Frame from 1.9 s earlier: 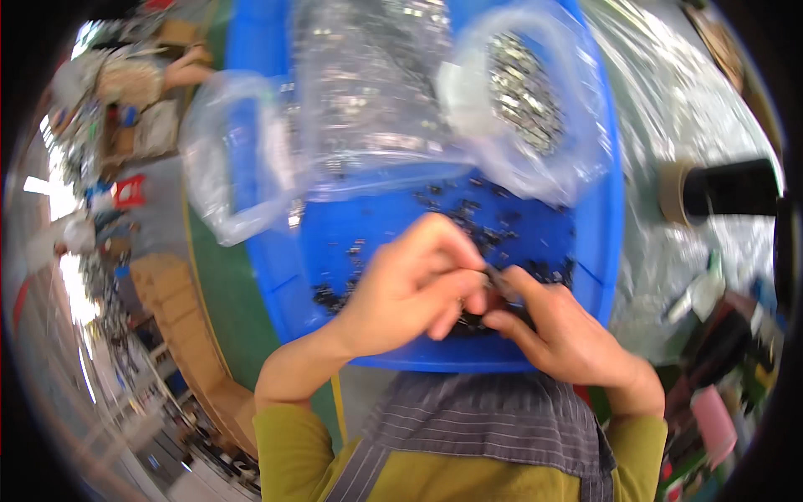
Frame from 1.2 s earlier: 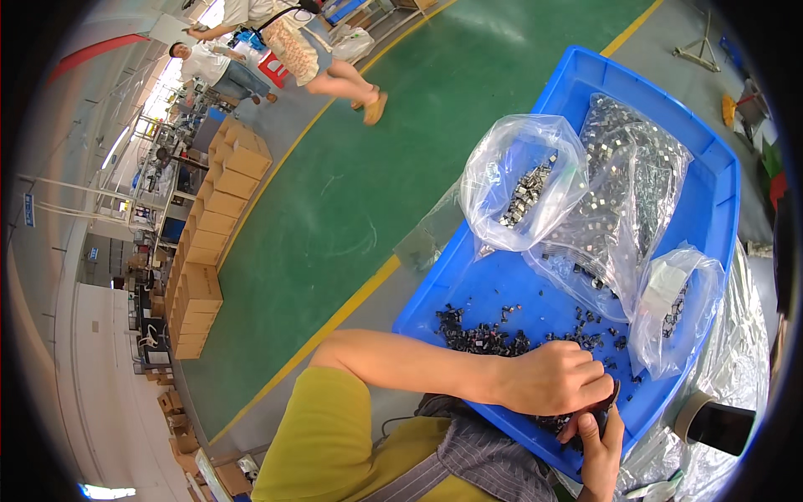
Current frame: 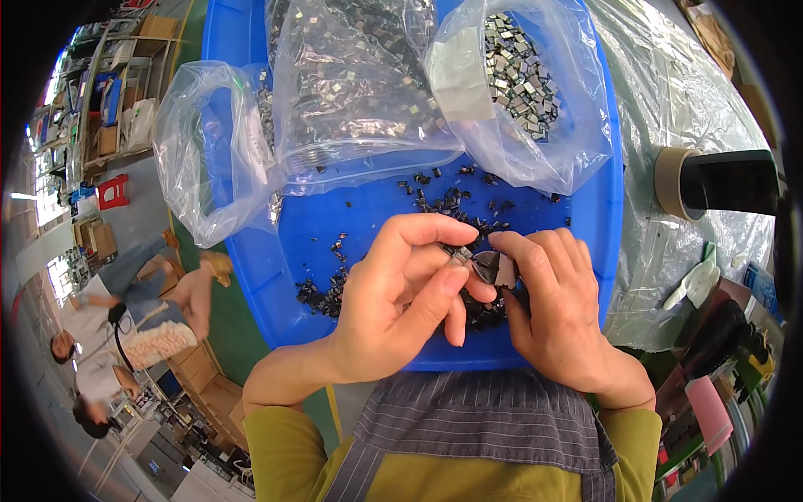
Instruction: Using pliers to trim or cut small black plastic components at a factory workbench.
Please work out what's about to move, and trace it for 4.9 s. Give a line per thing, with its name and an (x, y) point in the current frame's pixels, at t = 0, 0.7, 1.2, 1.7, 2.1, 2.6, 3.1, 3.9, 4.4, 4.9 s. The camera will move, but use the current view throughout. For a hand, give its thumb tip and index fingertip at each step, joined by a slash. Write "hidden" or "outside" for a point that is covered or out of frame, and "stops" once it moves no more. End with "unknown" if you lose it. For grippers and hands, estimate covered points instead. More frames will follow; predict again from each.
blue-handled cutting pliers: (504, 271) (496, 274) (495, 277) (492, 286) (495, 274) (491, 289) (498, 289) (498, 304) (494, 297) (492, 293)
small black and silver component: (462, 256) (457, 271) (456, 276) (457, 270) (458, 270) (458, 273) (462, 266) (469, 283) (463, 274) (466, 275)
left hand: (454, 270)/(458, 225) (451, 287)/(458, 243) (448, 289)/(455, 246) (449, 282)/(455, 242) (454, 285)/(459, 238) (452, 282)/(457, 244) (451, 273)/(457, 238) (461, 290)/(484, 228) (458, 284)/(480, 226) (461, 282)/(476, 265)
right hand: (511, 290)/(498, 241) (514, 289)/(502, 240) (512, 288)/(501, 250) (482, 314)/(480, 276) (509, 289)/(499, 243) (485, 316)/(484, 287) (486, 317)/(481, 292) (485, 338)/(474, 313) (483, 333)/(476, 306) (482, 325)/(481, 295)

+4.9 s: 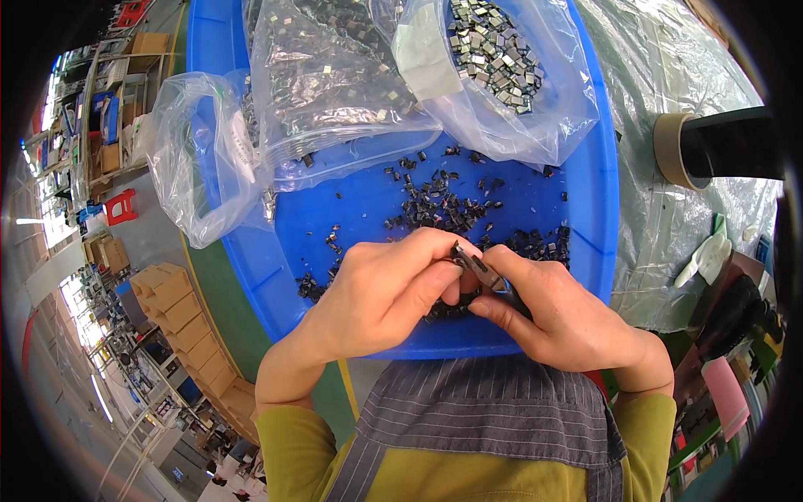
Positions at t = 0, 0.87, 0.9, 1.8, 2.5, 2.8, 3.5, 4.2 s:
blue-handled cutting pliers: (487, 275) (489, 280) (489, 280) (490, 268) (505, 252) (502, 267) (499, 276) (533, 253)
left hand: (450, 263)/(466, 246) (449, 262)/(441, 247) (448, 263)/(442, 248) (447, 264)/(436, 247) (444, 254)/(444, 223) (434, 259)/(435, 241) (439, 260)/(443, 267) (415, 250)/(422, 252)
right hand: (478, 308)/(475, 277) (476, 314)/(472, 280) (477, 313)/(474, 279) (477, 299)/(480, 270) (488, 277)/(494, 249) (484, 300)/(478, 271) (486, 313)/(476, 287) (494, 295)/(489, 253)

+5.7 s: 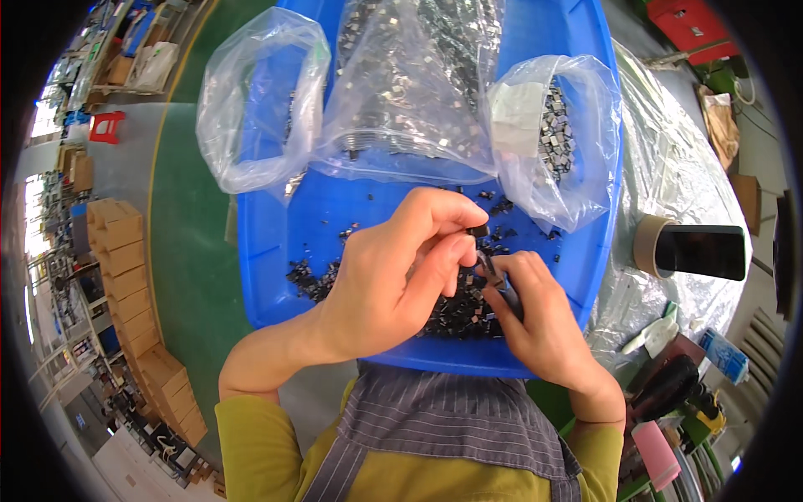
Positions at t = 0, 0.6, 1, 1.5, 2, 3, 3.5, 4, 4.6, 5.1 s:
blue-handled cutting pliers: (494, 277) (510, 282) (510, 283) (511, 281) (511, 294) (494, 293) (490, 297) (487, 296) (493, 298) (494, 301)
small black and silver component: (478, 230) (488, 261) (490, 262) (493, 258) (492, 269) (479, 267) (479, 269) (477, 264) (476, 276) (487, 281)
left hand: (457, 240)/(470, 214) (475, 269)/(500, 228) (475, 270)/(505, 226) (472, 262)/(502, 220) (477, 273)/(505, 250) (462, 264)/(465, 242) (463, 269)/(465, 252) (464, 270)/(468, 254) (462, 273)/(473, 253) (480, 279)/(499, 257)
right hand: (490, 298)/(494, 269) (487, 302)/(491, 254) (487, 302)/(491, 256) (485, 302)/(498, 269) (483, 306)/(499, 290) (480, 321)/(482, 297) (477, 328)/(482, 306) (471, 328)/(480, 309) (475, 329)/(484, 312) (477, 328)/(491, 310)

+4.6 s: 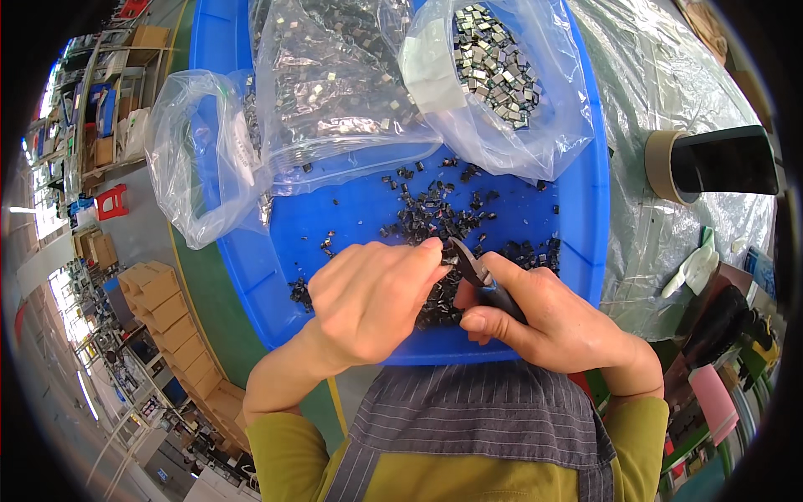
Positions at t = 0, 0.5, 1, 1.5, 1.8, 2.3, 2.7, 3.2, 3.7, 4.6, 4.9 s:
blue-handled cutting pliers: (481, 276) (482, 280) (481, 259) (478, 263) (479, 268) (474, 279) (473, 279) (476, 271) stops
small black and silver component: (447, 260) (452, 267) (427, 253) (425, 261) (430, 267) (429, 272) (430, 268) stops
left hand: (435, 259)/(431, 238) (439, 268)/(464, 234) (422, 265)/(424, 221) (429, 272)/(424, 224) (431, 275)/(429, 230) (430, 285)/(428, 247) (433, 284)/(429, 239) (432, 277)/(428, 237) (432, 273)/(432, 238) (433, 283)/(432, 240) (433, 276)/(431, 237)
right hand: (464, 317)/(477, 293) (466, 316)/(483, 290) (494, 277)/(480, 229) (508, 280)/(480, 223) (509, 283)/(483, 234) (489, 301)/(479, 271) (473, 309)/(471, 272) (504, 290)/(483, 242) (503, 286)/(484, 241) (480, 296)/(475, 264) (490, 287)/(481, 243)

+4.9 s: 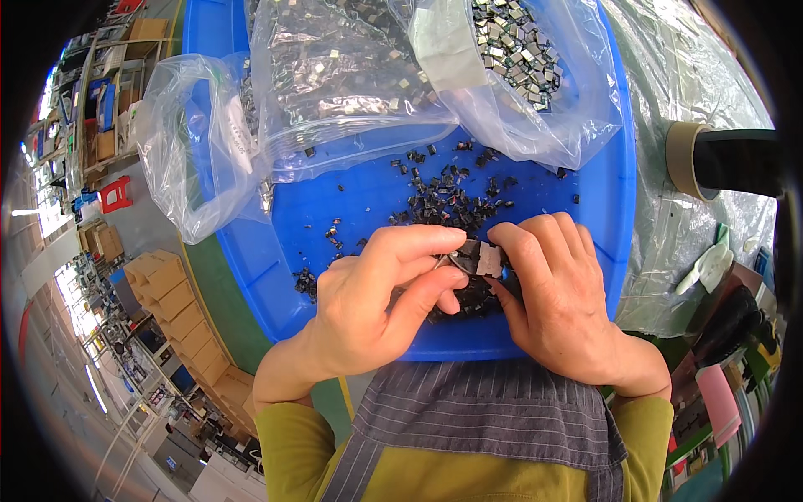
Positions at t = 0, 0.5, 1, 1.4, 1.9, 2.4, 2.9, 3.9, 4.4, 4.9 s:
blue-handled cutting pliers: (489, 261) (487, 261) (485, 263) (485, 267) (488, 265) (488, 269) (485, 277) (486, 270) (486, 275) (486, 266)
right hand: (504, 279)/(496, 234) (512, 279)/(497, 231) (506, 279)/(498, 245) (487, 293)/(490, 258) (507, 285)/(495, 235) (510, 287)/(499, 248) (488, 303)/(490, 276) (501, 290)/(495, 257) (480, 311)/(488, 273) (505, 286)/(496, 244)

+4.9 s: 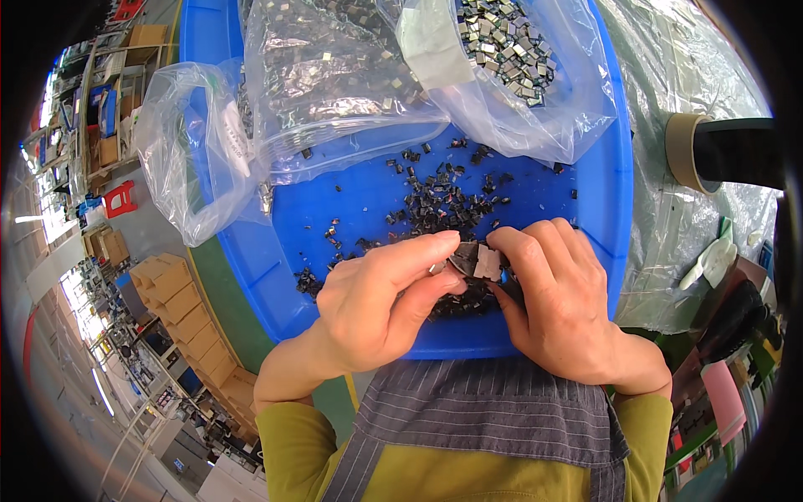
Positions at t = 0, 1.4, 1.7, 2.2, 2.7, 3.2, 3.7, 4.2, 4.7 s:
blue-handled cutting pliers: (487, 264) (486, 263) (485, 269) (482, 279) (487, 299) (487, 275) stops
left hand: (439, 275)/(436, 229) (433, 282)/(428, 237) (435, 266)/(443, 239) (418, 254)/(439, 249) (423, 260)/(444, 260) (413, 253)/(441, 251) (417, 258)/(443, 250) (421, 255)/(447, 228) (417, 256)/(417, 233)
right hand: (506, 283)/(496, 241) (516, 281)/(503, 234) (509, 280)/(499, 249) (481, 300)/(494, 275) (479, 337)/(489, 303) (486, 300)/(483, 257) (504, 295)/(486, 256) (486, 310)/(490, 275) (480, 319)/(482, 285)

